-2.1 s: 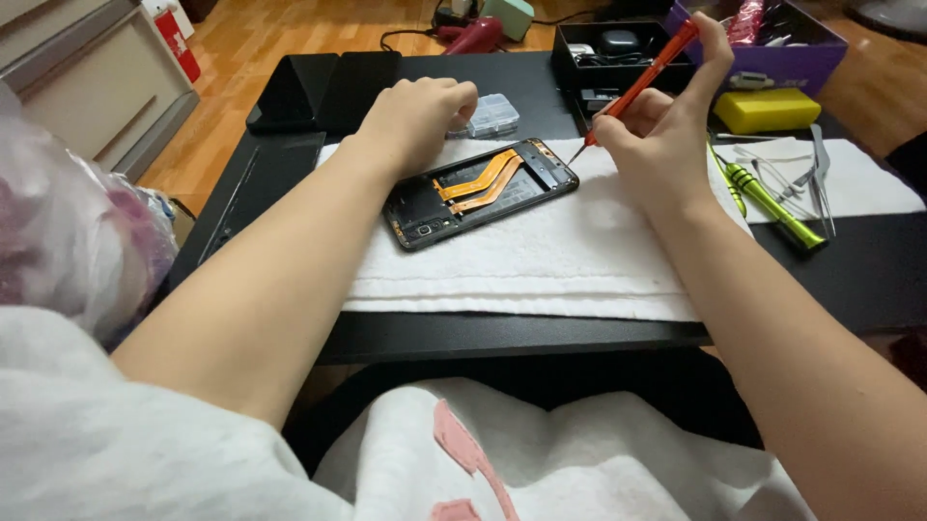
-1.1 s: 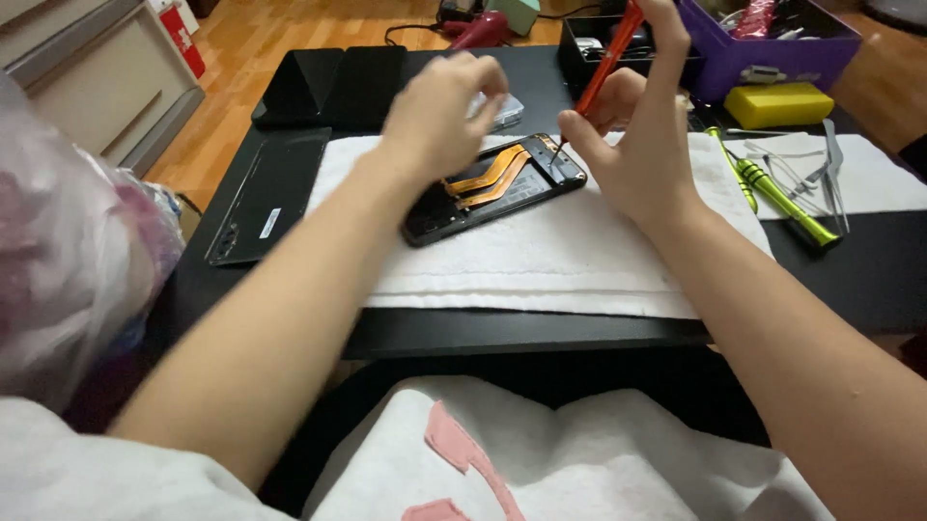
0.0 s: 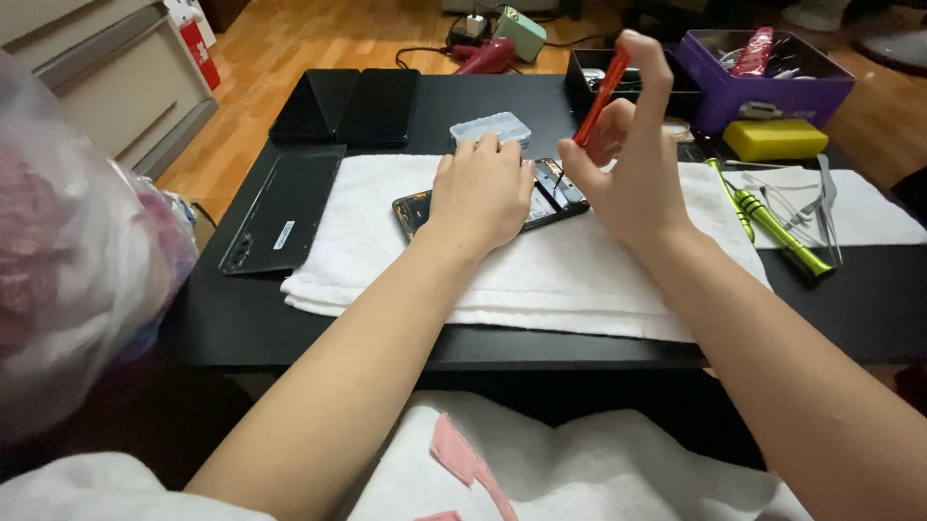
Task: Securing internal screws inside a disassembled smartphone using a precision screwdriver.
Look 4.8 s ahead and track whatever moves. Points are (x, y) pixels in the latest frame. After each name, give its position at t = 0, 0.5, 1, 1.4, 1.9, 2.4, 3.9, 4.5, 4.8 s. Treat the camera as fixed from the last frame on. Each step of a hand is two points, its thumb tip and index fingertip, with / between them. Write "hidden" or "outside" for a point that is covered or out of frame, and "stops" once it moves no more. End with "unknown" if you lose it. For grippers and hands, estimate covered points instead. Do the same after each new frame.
red precision screwdriver: (600, 104) (582, 99) (593, 100) (597, 94) (632, 100) (635, 102) stops
left hand: (531, 162)/(514, 160) (541, 166)/(516, 161) (547, 175)/(516, 155) (549, 182)/(513, 158) (559, 172)/(529, 159) (561, 168)/(535, 148) stops
right hand: (564, 143)/(623, 43) (556, 144)/(597, 37) (540, 147)/(630, 33) (567, 147)/(618, 34) (565, 129)/(671, 48) (597, 150)/(665, 53) (571, 130)/(687, 41) (576, 124)/(689, 44) (582, 130)/(681, 51)

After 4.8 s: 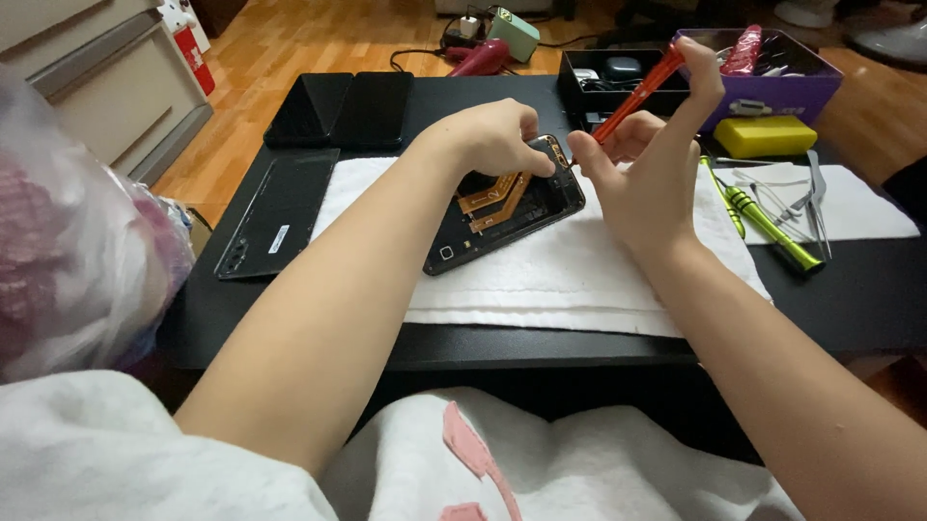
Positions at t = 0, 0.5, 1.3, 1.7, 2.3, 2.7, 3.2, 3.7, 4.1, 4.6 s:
right hand: (574, 131)/(669, 52) (560, 128)/(670, 47) (585, 143)/(676, 40) (568, 126)/(676, 45) (571, 121)/(681, 45) (595, 139)/(681, 43) (591, 134)/(684, 52) (605, 133)/(699, 53) (596, 139)/(682, 52) (598, 137)/(687, 55)

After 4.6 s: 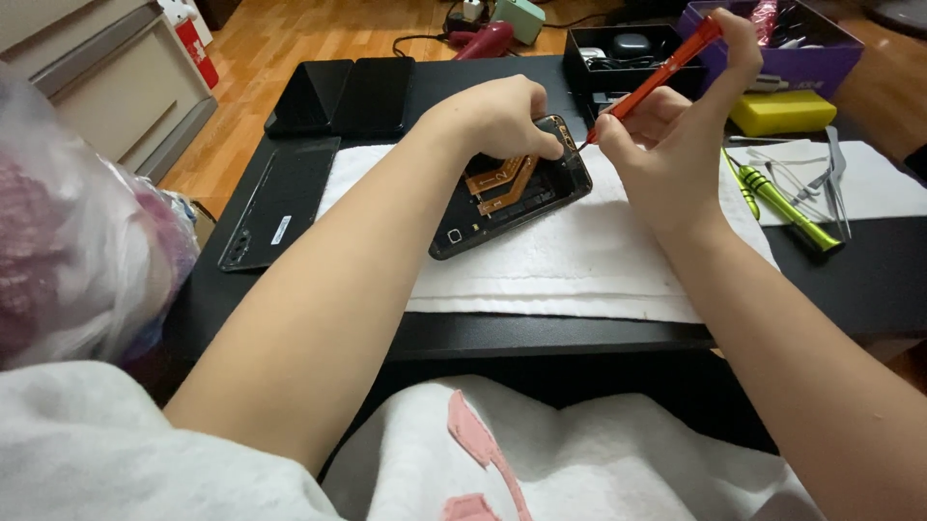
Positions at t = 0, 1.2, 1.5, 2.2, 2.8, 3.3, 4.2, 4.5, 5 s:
red precision screwdriver: (652, 82) (646, 78) (650, 77) (656, 80) (655, 85) (653, 91) (647, 97) stops
left hand: (560, 153)/(537, 122) (559, 152)/(532, 129) (561, 151)/(535, 129) (563, 152)/(537, 130) (562, 151)/(537, 129) (553, 163)/(525, 148) (550, 164)/(543, 178) (553, 163)/(557, 157) (490, 128)/(487, 128)
right hand: (605, 116)/(698, 24) (595, 116)/(685, 22) (599, 113)/(698, 16) (608, 118)/(703, 15) (608, 126)/(699, 25) (607, 131)/(693, 34) (606, 133)/(684, 40) stops

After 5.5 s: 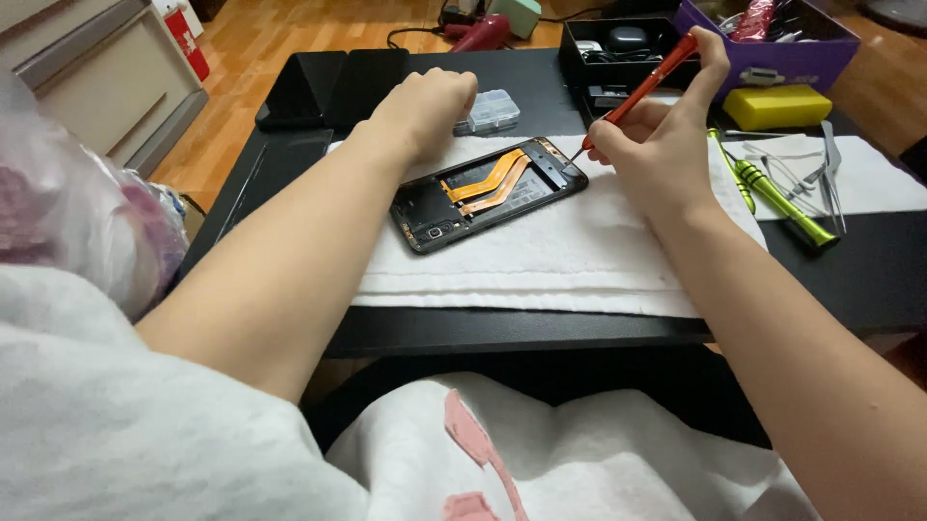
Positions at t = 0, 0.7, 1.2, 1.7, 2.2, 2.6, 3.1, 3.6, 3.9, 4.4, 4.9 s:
red precision screwdriver: (642, 90) (654, 84) (653, 82) (644, 77) (635, 86) (632, 85) (636, 88) (612, 84) (630, 86) stops
left hand: (423, 119)/(456, 119) (430, 123)/(458, 124) (554, 199)/(515, 143) (548, 210)/(534, 119) (547, 167)/(557, 148) (550, 168)/(557, 150) (551, 169)/(555, 150) (551, 169)/(555, 148) (568, 168)/(556, 157) (570, 180)/(545, 124) (573, 177)/(543, 146)
right hand: (600, 127)/(681, 33) (613, 114)/(720, 21) (611, 108)/(705, 11) (602, 115)/(682, 11) (600, 119)/(667, 15) (594, 120)/(659, 19) (589, 133)/(665, 30) (586, 142)/(628, 19) (584, 140)/(664, 19) (587, 149)/(644, 17) (578, 140)/(657, 14)

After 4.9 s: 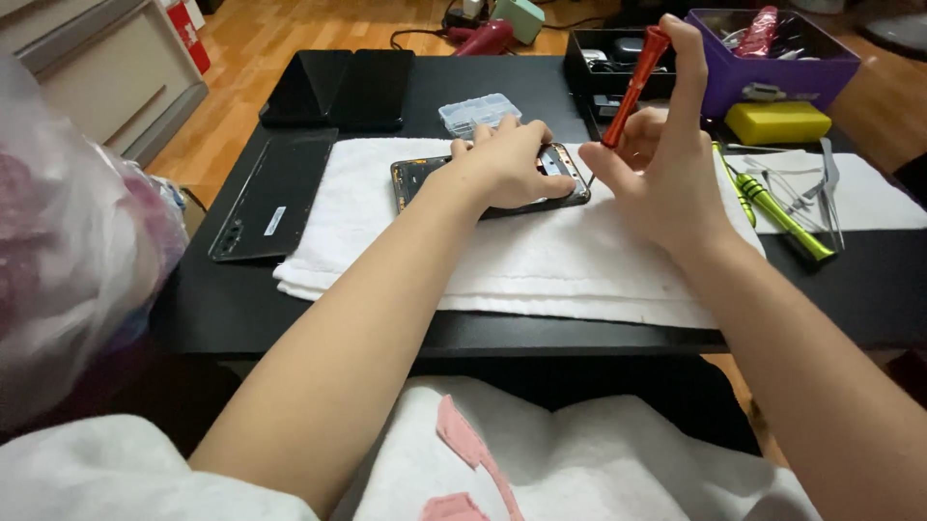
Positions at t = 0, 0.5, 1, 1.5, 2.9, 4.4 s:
red precision screwdriver: (632, 95) (647, 99) (633, 97) (635, 97) (626, 95) (643, 137)
opened black smartphone with orange flex cables: (491, 182) (490, 182) (491, 182) (488, 185) (480, 186) (464, 156)
left hand: (577, 184)/(547, 152) (576, 183)/(549, 154) (574, 183)/(550, 157) (591, 168)/(637, 144) (595, 168)/(599, 120) (524, 193)/(503, 121)
right hand: (583, 147)/(666, 27) (615, 150)/(689, 37) (597, 147)/(674, 26) (612, 150)/(683, 25) (578, 129)/(663, 24) (631, 120)/(670, 120)

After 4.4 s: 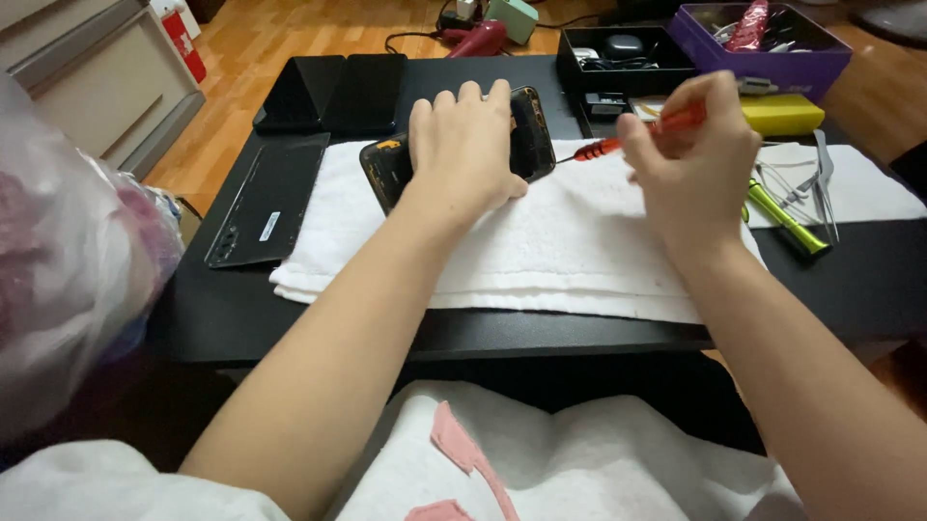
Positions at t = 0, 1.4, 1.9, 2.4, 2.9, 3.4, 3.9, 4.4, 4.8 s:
red precision screwdriver: (637, 135) (624, 197) (620, 190) (617, 182) stops
left hand: (520, 192)/(498, 121) (520, 183)/(507, 91) (517, 181)/(510, 88) (516, 178)/(509, 85) (497, 164)/(511, 82) (503, 167)/(512, 85) (499, 162)/(511, 84) (509, 170)/(511, 84) (500, 168)/(511, 85)
right hand: (625, 118)/(664, 116) (607, 193)/(616, 181) (614, 175)/(626, 205) (591, 184)/(612, 189) (598, 173)/(615, 189) (590, 159)/(624, 220) (611, 169)/(639, 211) (578, 178)/(616, 201) (600, 178)/(618, 183)

